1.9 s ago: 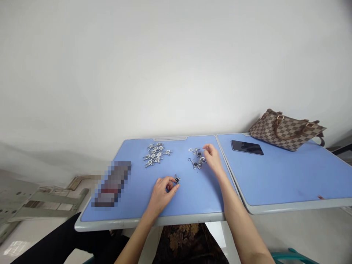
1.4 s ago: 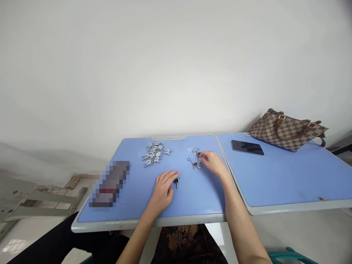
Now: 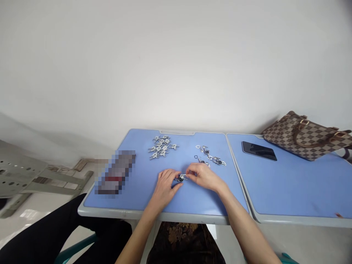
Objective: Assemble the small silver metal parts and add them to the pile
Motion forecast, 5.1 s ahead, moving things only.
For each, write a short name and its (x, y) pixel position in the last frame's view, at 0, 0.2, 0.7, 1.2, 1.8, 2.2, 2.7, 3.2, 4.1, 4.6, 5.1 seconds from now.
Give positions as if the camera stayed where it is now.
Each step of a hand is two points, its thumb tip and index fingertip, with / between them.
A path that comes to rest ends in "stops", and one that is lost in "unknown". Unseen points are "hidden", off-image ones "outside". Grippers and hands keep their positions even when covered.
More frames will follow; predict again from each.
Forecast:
thin dark ring: hidden hidden hidden hidden (208, 159) (207, 159) (189, 176) (182, 178) stops
left hand: (181, 183)/(182, 176) (180, 182)/(180, 178) (180, 181)/(181, 178) (180, 180)/(181, 178) (180, 179)/(182, 178) (180, 180)/(182, 178) (171, 184)/(180, 176) (175, 182)/(183, 178) (181, 182)/(182, 178) stops
right hand: (188, 175)/(187, 177) (187, 177)/(186, 180) (182, 183)/(187, 184) (214, 157)/(213, 160) (211, 161)/(208, 162) (211, 160)/(209, 162) (191, 174)/(191, 176) (185, 179)/(184, 181) (190, 175)/(188, 178) (190, 180)/(189, 183) (211, 164)/(209, 163)

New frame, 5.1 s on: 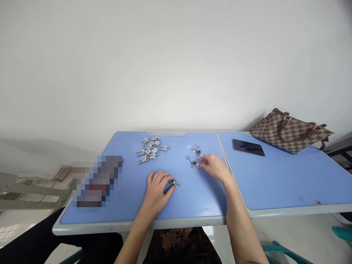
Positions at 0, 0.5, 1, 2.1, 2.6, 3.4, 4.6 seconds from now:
silver oval cover plate: (198, 166) (198, 165) hidden (204, 207) (198, 200) (191, 198) (176, 183)
left hand: (171, 184)/(174, 181) (164, 187)/(172, 178) (161, 186)/(169, 177) (166, 185)/(173, 181) (165, 184)/(170, 180) (187, 199)/(190, 200) (169, 183)/(177, 182)
right hand: (203, 164)/(201, 163) (205, 164)/(202, 167) (206, 163)/(203, 163) (206, 210)/(204, 206) (207, 201)/(205, 198) (199, 198)/(198, 195) (180, 185)/(178, 188)

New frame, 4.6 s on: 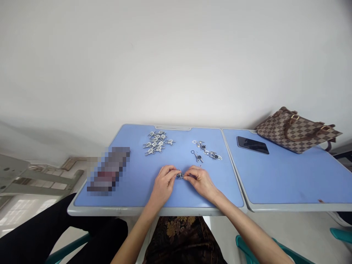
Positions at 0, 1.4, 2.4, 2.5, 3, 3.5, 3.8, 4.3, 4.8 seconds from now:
right hand: (185, 177)/(183, 179) (187, 177)/(186, 177) (209, 162)/(207, 162) (208, 163)/(206, 164) (205, 166)/(199, 167) (203, 165)/(198, 166) (187, 169)/(185, 171) (182, 172)/(182, 173) (184, 172)/(182, 174)

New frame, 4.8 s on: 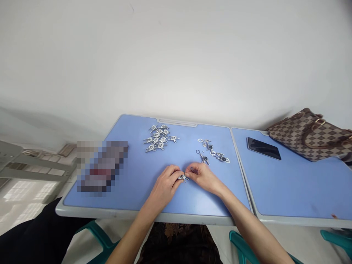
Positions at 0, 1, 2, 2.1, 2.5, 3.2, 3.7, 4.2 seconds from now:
right hand: (188, 174)/(185, 177) (191, 172)/(187, 174) (188, 169)/(185, 168) (187, 169)/(184, 170) (186, 175)/(180, 175) (185, 176)/(182, 180) (188, 178)/(183, 180) (189, 179)/(181, 177)

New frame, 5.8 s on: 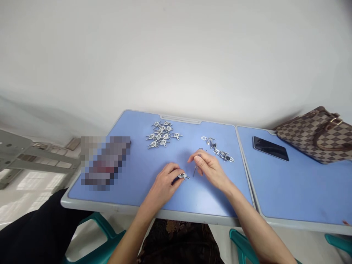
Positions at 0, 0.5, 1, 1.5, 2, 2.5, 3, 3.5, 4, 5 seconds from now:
thin metal hex key: (195, 170) (190, 169) (185, 169) (186, 169) (187, 169) (187, 170) hidden hidden hidden hidden
right hand: (195, 157)/(190, 166) (193, 161)/(191, 169) (187, 171)/(180, 165) (189, 168)/(180, 160) (192, 169)/(182, 163) (191, 169)/(182, 166) (189, 170)/(183, 166) (183, 169)/(183, 167) (184, 165)/(180, 157) (191, 165)/(183, 161)

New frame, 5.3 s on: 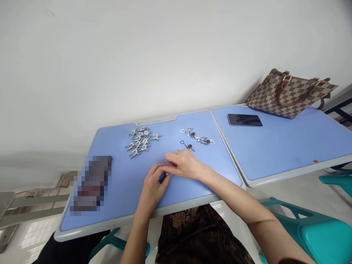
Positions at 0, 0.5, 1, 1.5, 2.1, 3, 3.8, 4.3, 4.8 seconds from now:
thin metal hex key: hidden (169, 166) hidden hidden hidden (177, 157) (187, 136) hidden hidden
left hand: (169, 173)/(170, 171) (169, 174)/(170, 173) (168, 173)/(170, 172) (169, 174)/(170, 173) (169, 175)/(171, 172) (168, 174)/(170, 174) (165, 174)/(162, 168) (157, 181)/(169, 163) (167, 177)/(171, 159)
right hand: (160, 168)/(169, 166) (167, 161)/(161, 161) (165, 165)/(157, 161) (166, 165)/(162, 162) (166, 166)/(169, 165) (176, 146)/(178, 151) (191, 138)/(188, 138) (190, 137)/(188, 140) (184, 143)/(184, 143)

